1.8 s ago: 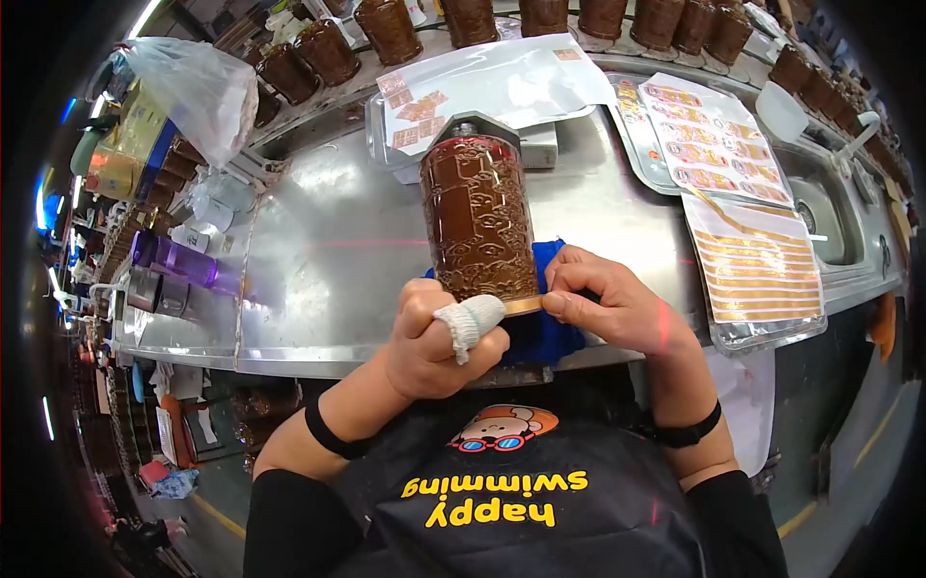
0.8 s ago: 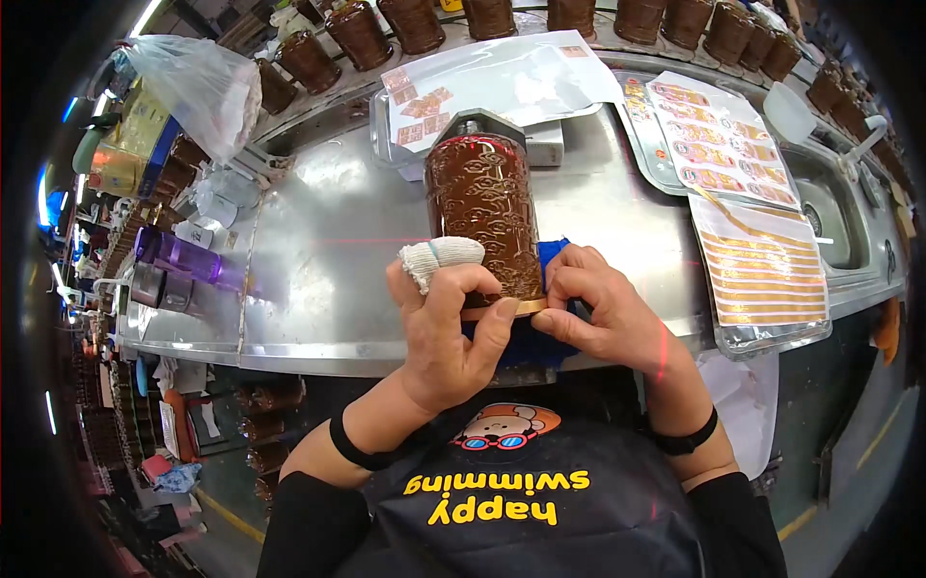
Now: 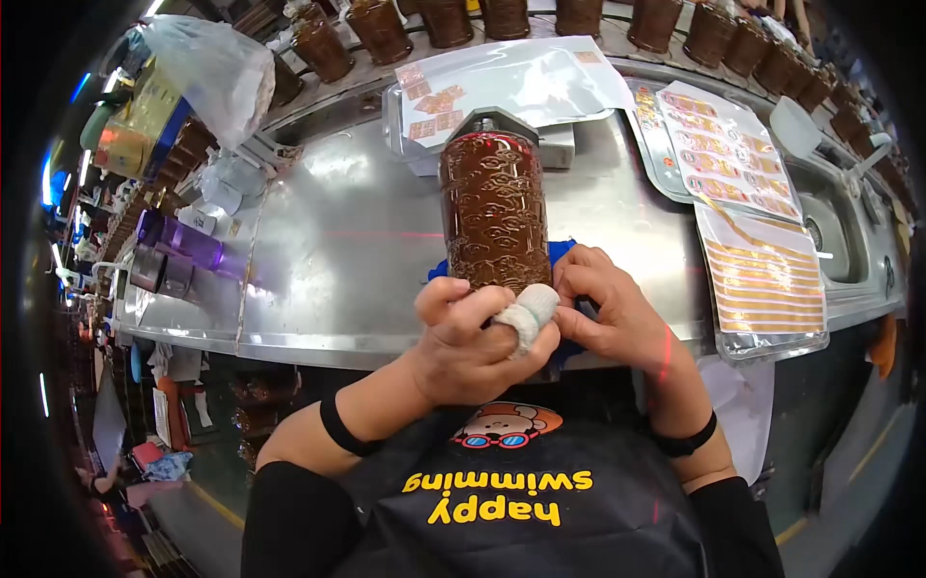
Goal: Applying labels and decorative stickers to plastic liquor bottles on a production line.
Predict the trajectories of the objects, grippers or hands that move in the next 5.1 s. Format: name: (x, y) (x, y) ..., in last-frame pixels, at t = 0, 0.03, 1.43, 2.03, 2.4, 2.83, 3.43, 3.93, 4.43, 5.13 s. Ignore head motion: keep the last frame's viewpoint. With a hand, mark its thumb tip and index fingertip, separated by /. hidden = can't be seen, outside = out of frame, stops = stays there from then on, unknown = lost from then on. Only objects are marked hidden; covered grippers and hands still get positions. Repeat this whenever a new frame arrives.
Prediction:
gold decorative strip: hidden hidden (522, 300) (504, 302) (502, 301) (513, 301) (492, 301) (521, 300) (501, 303) (504, 302)
dark green scraper card: hidden hidden (610, 289) (553, 281) (563, 285) (567, 283) (560, 290) (573, 290) (567, 298) (590, 293)
left hand: (517, 339)/(535, 342) (519, 339)/(538, 341) (486, 315)/(500, 275) (504, 299)/(490, 228) (501, 298)/(479, 231) (511, 302)/(498, 229) (489, 300)/(452, 234) (505, 286)/(494, 218) (495, 293)/(475, 235) (490, 295)/(447, 235)
right hand: (542, 322)/(567, 311) (543, 321)/(569, 309) (625, 258)/(618, 209) (540, 275)/(550, 234) (548, 278)/(560, 242) (554, 278)/(566, 243) (547, 287)/(556, 252) (558, 283)/(569, 252) (555, 294)/(563, 261) (578, 286)/(587, 257)

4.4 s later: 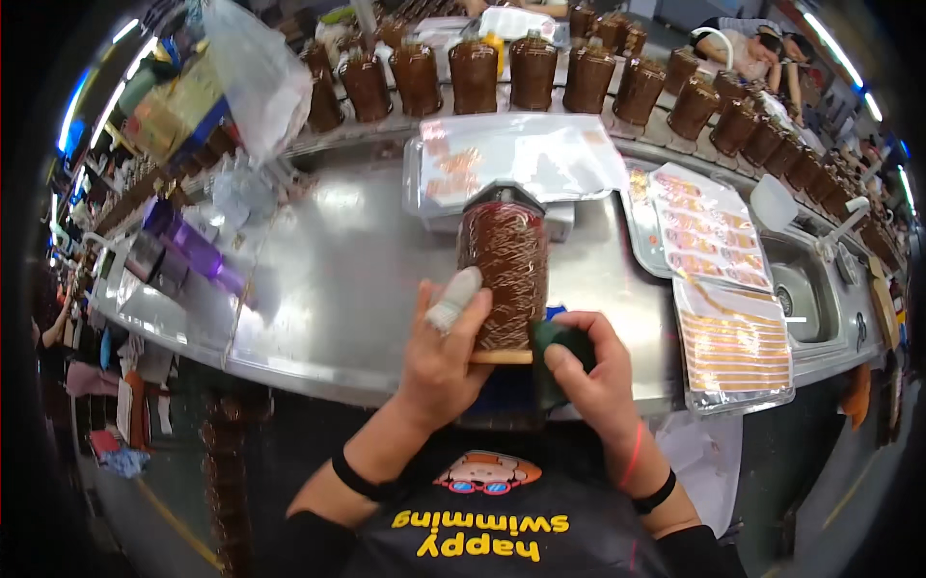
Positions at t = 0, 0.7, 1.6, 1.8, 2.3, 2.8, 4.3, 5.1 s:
brown embossed liquor bottle: (503, 275) (505, 276) (502, 277) (513, 283) (515, 303) (515, 301) (516, 295) (517, 287)
gold decorative strip: (501, 355) (502, 355) (516, 359) (507, 368) (505, 388) (505, 387) (508, 378) (512, 361)
dark green scraper card: (558, 355) (578, 352) hidden hidden hidden hidden hidden hidden
square gold character sticker: (593, 137) (593, 137) (593, 137) (593, 137) (587, 136) (587, 134) (519, 136) (554, 215)
left hand: (493, 346)/(488, 292) (489, 348)/(459, 289) (480, 379)/(490, 362) (455, 364)/(457, 344) (459, 360)/(460, 346) (456, 354)/(459, 343) (455, 348)/(460, 336) (514, 273)/(515, 253)
right hand: (549, 351)/(558, 323) (569, 346)/(578, 321) (669, 265)/(641, 243) (639, 161)/(641, 158) (599, 144)/(611, 148) (594, 142)/(603, 145) (546, 143)/(555, 137) (571, 218)/(577, 210)

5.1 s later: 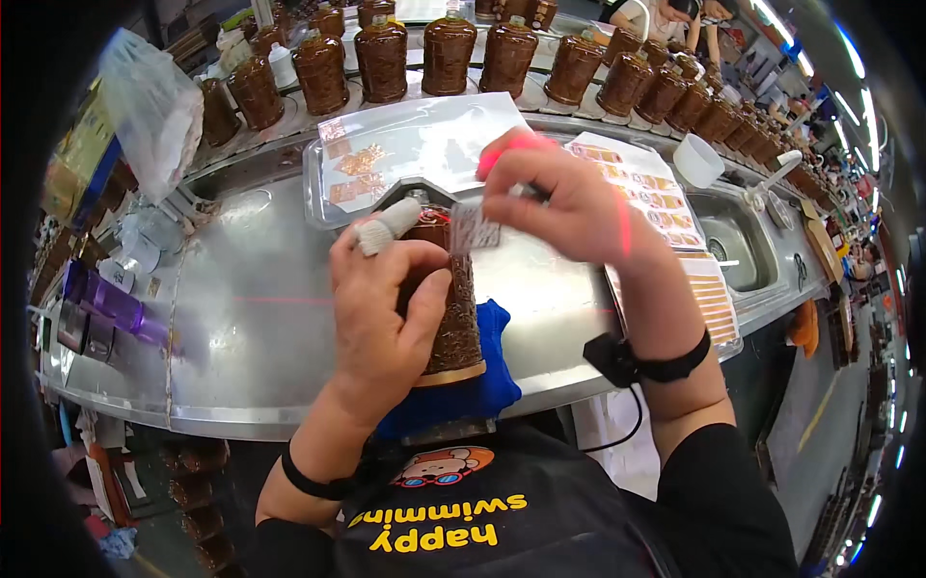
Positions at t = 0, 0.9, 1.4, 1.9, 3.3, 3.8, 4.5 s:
square gold character sticker: (473, 227) (453, 215) (426, 284) (432, 274) stops
left hand: (436, 282)/(433, 260) (444, 378)/(382, 298) (430, 276)/(382, 221) (424, 277)/(383, 228) (421, 283)/(378, 228) (413, 280)/(375, 225) (420, 287)/(376, 229)
right hand: (490, 212)/(496, 203) (514, 224)/(521, 216) (455, 270)/(465, 253) (454, 272)/(473, 260) (454, 285)/(472, 266) (451, 280)/(469, 262) (449, 291)/(472, 267)

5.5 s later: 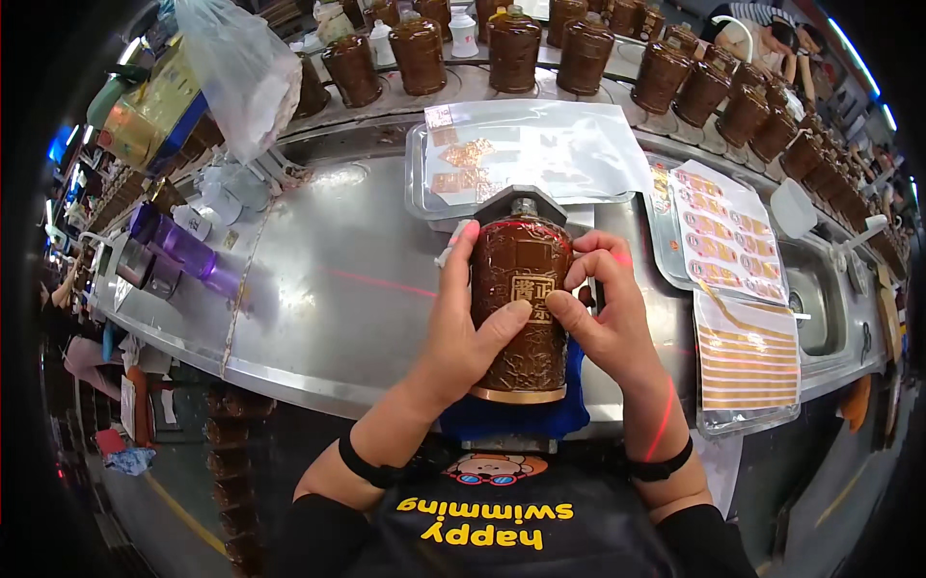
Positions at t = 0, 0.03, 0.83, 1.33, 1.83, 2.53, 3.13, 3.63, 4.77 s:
brown embossed liquor bottle: (519, 306) (521, 306) (520, 306) (518, 304) (525, 304) (526, 307) (525, 302) (531, 319) (547, 321)
gold decorative strip: (518, 396) (518, 396) (501, 396) (514, 394) (536, 396) (522, 395) (522, 391) (528, 392) (589, 419)
dark green scraper card: hidden hidden (545, 404) (547, 286) (613, 291) (618, 291) (535, 232) (644, 294) hidden
square gold character sticker: (532, 299) (534, 299) (536, 300) (530, 298) (530, 295) (535, 300) (535, 297) hidden (567, 329)
left hand: (505, 295)/(470, 229) (510, 297)/(472, 230) (483, 292)/(471, 234) (491, 296)/(475, 233) (533, 389)/(550, 320) (500, 354)/(502, 264) (481, 376)/(468, 307) (551, 343)/(573, 287) (441, 227)/(481, 209)
right hand: (547, 301)/(572, 287) (547, 301)/(573, 287) (557, 374)/(537, 363) (573, 300)/(572, 277) (599, 291)/(599, 274) (606, 287)/(613, 271) (530, 255)/(536, 236) (648, 282)/(649, 266) (595, 362)/(618, 280)

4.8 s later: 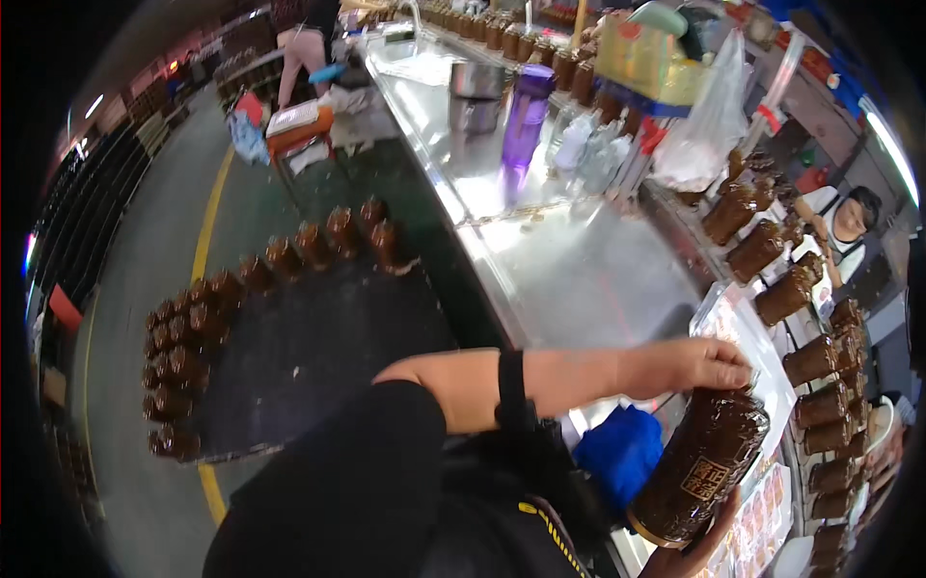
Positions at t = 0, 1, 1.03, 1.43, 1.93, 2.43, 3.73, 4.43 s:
brown embossed liquor bottle: (702, 465) (260, 317) (257, 319) (236, 319) (244, 306) hidden hidden hidden
brown embossed liquor bottle: hidden hidden hidden hidden hidden (757, 253) (645, 441) (616, 414)
left hand: (744, 378)/(746, 386) (255, 303)/(250, 305) (245, 303)/(240, 306) (223, 308)/(215, 316) (252, 304)/(237, 309) (381, 322)/(381, 308) (711, 414)/(705, 429) (694, 400)/(691, 410)
right hand: (682, 510)/(731, 482) (568, 359)/(568, 323) (568, 357)/(570, 321) (581, 352)/(582, 315) (576, 379)/(587, 345) (760, 257)/(761, 245) (735, 434)/(722, 432) (758, 564)/(756, 575)

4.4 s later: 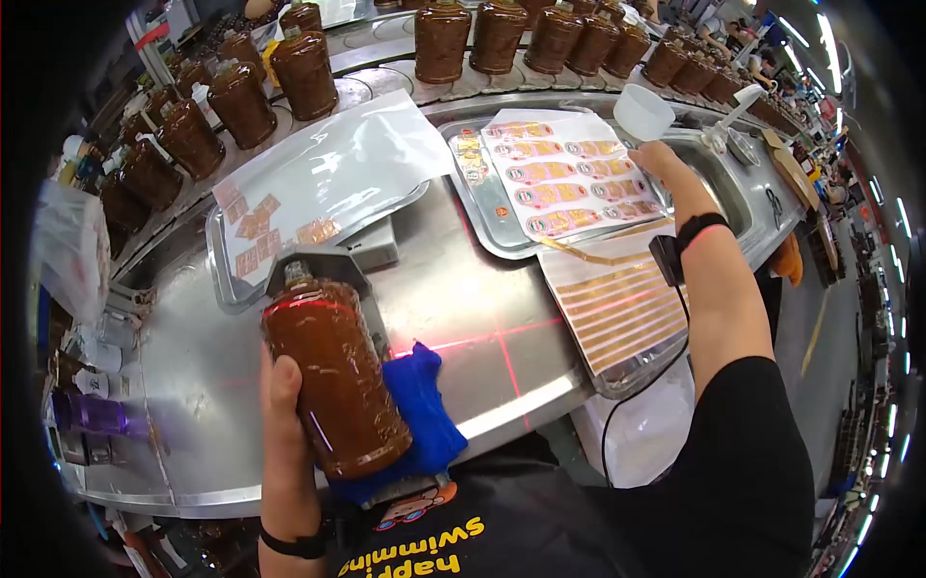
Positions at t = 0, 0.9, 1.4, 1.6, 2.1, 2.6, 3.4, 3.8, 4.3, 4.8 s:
brown embossed liquor bottle: (333, 376) (340, 382) (377, 362) (380, 351) (379, 335) (380, 342) stops
long gold character label with round emblem: hidden (509, 131) (482, 159) (435, 200) (341, 357) stops
left hand: (276, 356)/(312, 323) (285, 361)/(316, 320) (284, 354)/(312, 309) (286, 339)/(322, 306) (345, 395)/(280, 321) (341, 399)/(282, 323) (341, 402)/(276, 322) (333, 395)/(277, 321) (335, 386)/(273, 321) (325, 395)/(277, 322)
right hand: (625, 157)/(639, 160) (510, 99)/(519, 101) (480, 133)/(491, 125) (454, 174)/(471, 159) (318, 310)/(335, 293) (317, 311)/(338, 296) (316, 304)/(337, 294) (313, 308)/(336, 295) (315, 298)/(337, 288) (365, 378)/(370, 289)

